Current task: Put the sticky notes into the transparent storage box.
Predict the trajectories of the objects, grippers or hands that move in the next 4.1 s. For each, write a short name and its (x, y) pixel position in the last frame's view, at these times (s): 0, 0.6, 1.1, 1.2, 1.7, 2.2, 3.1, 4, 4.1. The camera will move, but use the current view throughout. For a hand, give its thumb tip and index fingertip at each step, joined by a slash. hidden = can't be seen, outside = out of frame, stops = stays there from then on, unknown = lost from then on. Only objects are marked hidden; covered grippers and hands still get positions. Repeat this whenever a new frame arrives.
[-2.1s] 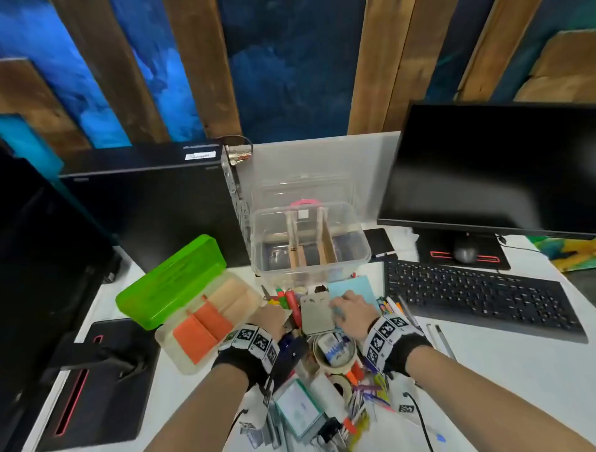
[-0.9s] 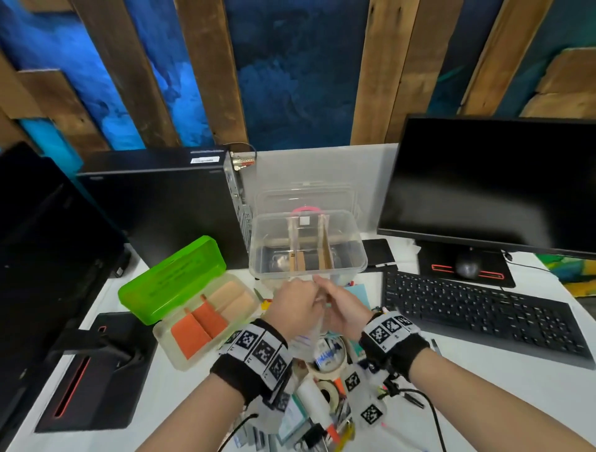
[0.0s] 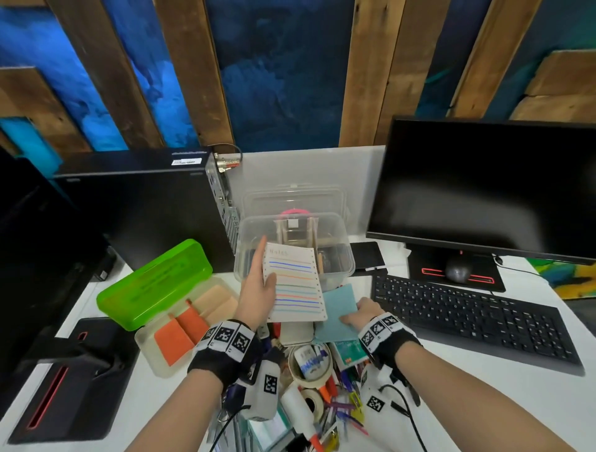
white notepad with colored lines: (293, 282) (296, 266) (316, 253) (298, 251) (255, 253) (232, 255) (243, 255) (221, 290) (222, 292)
blue lined notepad: (337, 312) (332, 272) (293, 275) (275, 277) (233, 276) (204, 273) (218, 269) (248, 293) (249, 297)
green square sticky notes: hidden hidden hidden hidden (232, 337) (232, 337) (231, 340) (277, 271) (272, 273)
left hand: (274, 275)/(265, 238) (296, 263)/(293, 235) (281, 260)/(272, 246) (265, 263)/(254, 250) (223, 265)/(216, 258) (196, 258)/(191, 249) (206, 254)/(188, 235) (238, 262)/(242, 253) (236, 260)/(244, 253)
right hand: (342, 318)/(356, 314) (355, 267)/(350, 262) (332, 265)/(330, 263) (335, 284)/(330, 290) (300, 319)/(296, 317) (230, 345)/(244, 321) (227, 348)/(246, 335) (277, 253)/(272, 249) (270, 254)/(266, 250)

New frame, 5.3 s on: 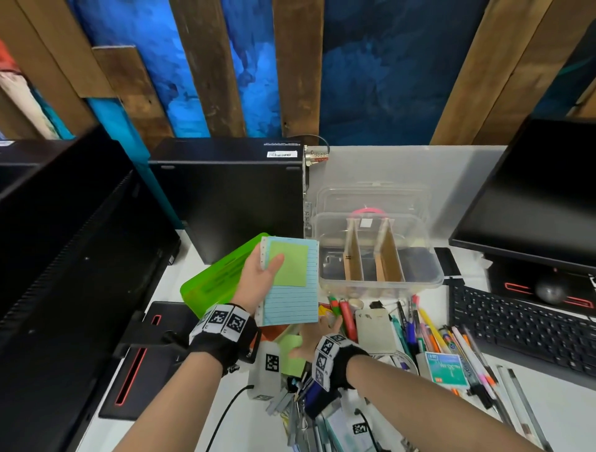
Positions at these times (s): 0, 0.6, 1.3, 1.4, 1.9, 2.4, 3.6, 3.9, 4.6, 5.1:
white notepad with colored lines: (263, 270) (285, 258) (333, 299) (334, 304) (329, 271) (328, 204) hidden hidden hidden hidden
blue lined notepad: (291, 291) (319, 286) (373, 306) (373, 306) (371, 295) (345, 242) (328, 242) (324, 249) (325, 250) (329, 248)
green square sticky notes: (289, 264) (310, 256) (339, 275) (340, 258) hidden hidden hidden hidden hidden hidden
green square sticky notes: (291, 354) (379, 301) (380, 275) (377, 274) (372, 265) (346, 206) (331, 238) (328, 244) (330, 248) (334, 247)
left hand: (283, 253)/(282, 246) (305, 247)/(303, 241) (352, 245)/(345, 246) (356, 261)/(354, 250) (355, 274)/(353, 266) (333, 224)/(323, 218) (319, 246)/(318, 244) (316, 252)/(312, 254) (319, 250)/(318, 236) (322, 247)/(321, 235)
right hand: (292, 352)/(295, 328) (389, 276)/(390, 276) (374, 245)/(376, 244) (372, 246)/(374, 245) (372, 273)/(372, 270) (358, 202)/(339, 223) (331, 226)/(324, 255) (330, 225)/(326, 256) (334, 225)/(323, 249) (336, 225)/(336, 254)

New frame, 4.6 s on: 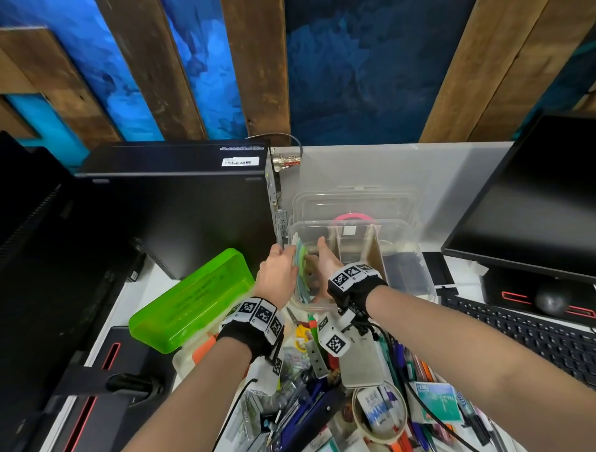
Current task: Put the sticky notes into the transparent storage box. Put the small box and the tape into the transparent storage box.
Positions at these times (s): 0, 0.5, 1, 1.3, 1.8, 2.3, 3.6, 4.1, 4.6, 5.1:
small lime sticky note pad: (269, 384) (269, 384) (269, 384) (269, 384) (287, 349) (307, 310) (307, 272) (306, 269) (311, 266) hidden
left hand: (295, 266)/(295, 249) (298, 263)/(297, 248) (295, 260)/(291, 250) (277, 292)/(271, 300) (268, 382)/(283, 361) (301, 300)/(309, 290) (301, 281)/(300, 262) (300, 275)/(302, 259) (305, 275)/(304, 263) (337, 359)/(336, 347)
right hand: (314, 234)/(305, 257) (315, 235)/(318, 264) (318, 228)/(323, 247) (297, 285)/(291, 297) (307, 358)/(305, 364) (312, 310)/(311, 300) (316, 268)/(314, 269) (317, 267)/(319, 275) (319, 259)/(318, 259) (353, 383)/(344, 341)

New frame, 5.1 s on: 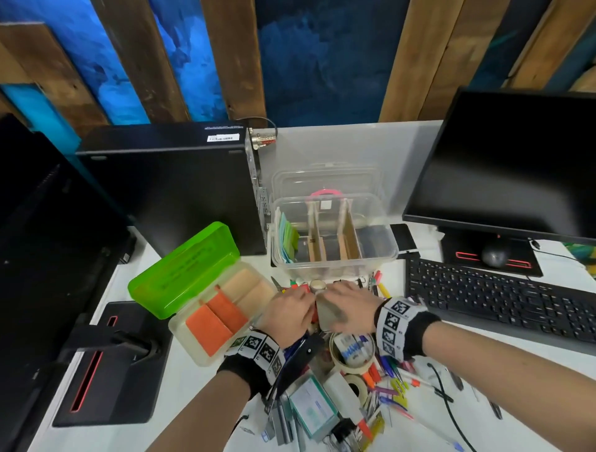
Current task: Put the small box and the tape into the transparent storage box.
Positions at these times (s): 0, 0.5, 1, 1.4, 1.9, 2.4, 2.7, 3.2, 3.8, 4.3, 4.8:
grey Artline stamp pad tin: (329, 312) (324, 303) (373, 236) (367, 222) (362, 184) (328, 220) (328, 225) hidden hidden (329, 218) (329, 218)
small teal staple box: (399, 336) (399, 336) (399, 336) (405, 332) (325, 224) (319, 227) (318, 234) (328, 228) (334, 210) (347, 240) (342, 243)
left hand: (315, 306)/(314, 299) (307, 303)/(308, 300) (390, 343)/(385, 315) (398, 348)/(389, 312) (329, 242)/(314, 219) (323, 237)/(305, 216) (324, 245)/(310, 223) (328, 228)/(318, 211) (350, 224)/(327, 199) (340, 237)/(338, 223) (338, 228)/(337, 213)
right hand: (329, 327)/(321, 296) (333, 321)/(326, 308) (392, 226)/(386, 214) (386, 211)/(378, 200) (382, 174)/(378, 166) (331, 209)/(321, 201) (331, 206)/(319, 196) (315, 200)/(310, 207) (329, 209)/(326, 209) (352, 187)/(353, 196) (350, 195)/(348, 203)

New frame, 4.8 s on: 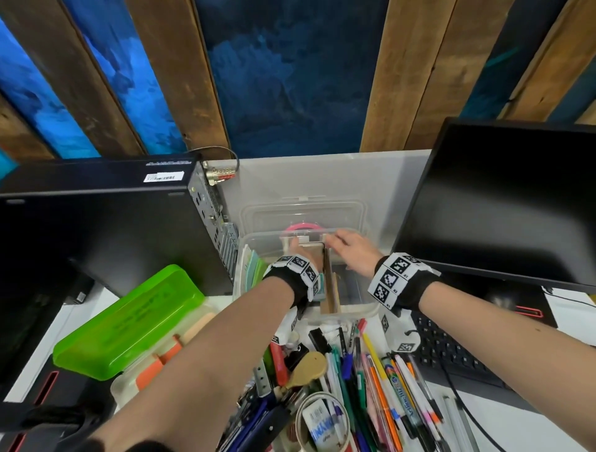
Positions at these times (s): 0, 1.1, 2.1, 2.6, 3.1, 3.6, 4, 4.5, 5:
small teal staple box: (321, 284) (309, 290) stops
small teal staple box: outside outside (268, 386) (296, 299) (303, 255) (304, 273) stops
left hand: (316, 269)/(317, 249) (311, 326)/(299, 332) (263, 317)/(262, 328) (298, 319)/(290, 273) (298, 291)/(281, 239) (298, 300)/(284, 251) (297, 301)/(283, 258) (295, 292)/(282, 265) (291, 354)/(290, 356)
right hand: (326, 235)/(326, 241) (297, 359)/(306, 358) (265, 379)/(265, 360) (305, 282)/(296, 281) (307, 272)/(311, 246) (321, 286)/(318, 266) (305, 291)/(312, 295) (304, 294)/(311, 298) (300, 359)/(295, 355)

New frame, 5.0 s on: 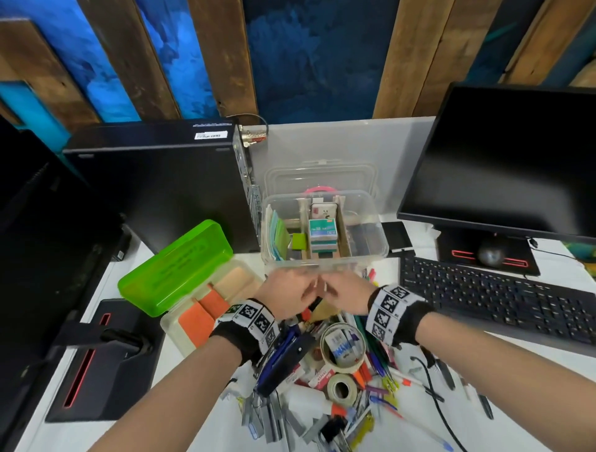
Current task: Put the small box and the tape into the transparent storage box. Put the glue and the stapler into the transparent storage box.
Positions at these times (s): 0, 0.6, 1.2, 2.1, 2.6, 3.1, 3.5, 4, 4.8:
large masking tape roll: (343, 347) (343, 332) (326, 239) (316, 245) stops
white glue bottle with orange cap: (342, 347) (342, 347) (342, 347) (342, 347) (342, 347) (353, 350) (301, 275) (266, 272) (247, 288)
left hand: (317, 285)/(315, 288) (307, 299)/(307, 297) (318, 261)/(309, 247) (303, 257)/(302, 245) (324, 345)/(339, 332) (338, 340)/(351, 338) (309, 284)/(308, 270) (277, 281)/(271, 271) (255, 294)/(252, 282)
right hand: (324, 291)/(319, 289) (351, 313)/(345, 310) (325, 228)/(333, 218) (322, 243)/(318, 242) (345, 301)/(336, 300) (379, 308)/(367, 309) (357, 345)/(353, 342) (357, 321)/(354, 327) (278, 327)/(282, 309)

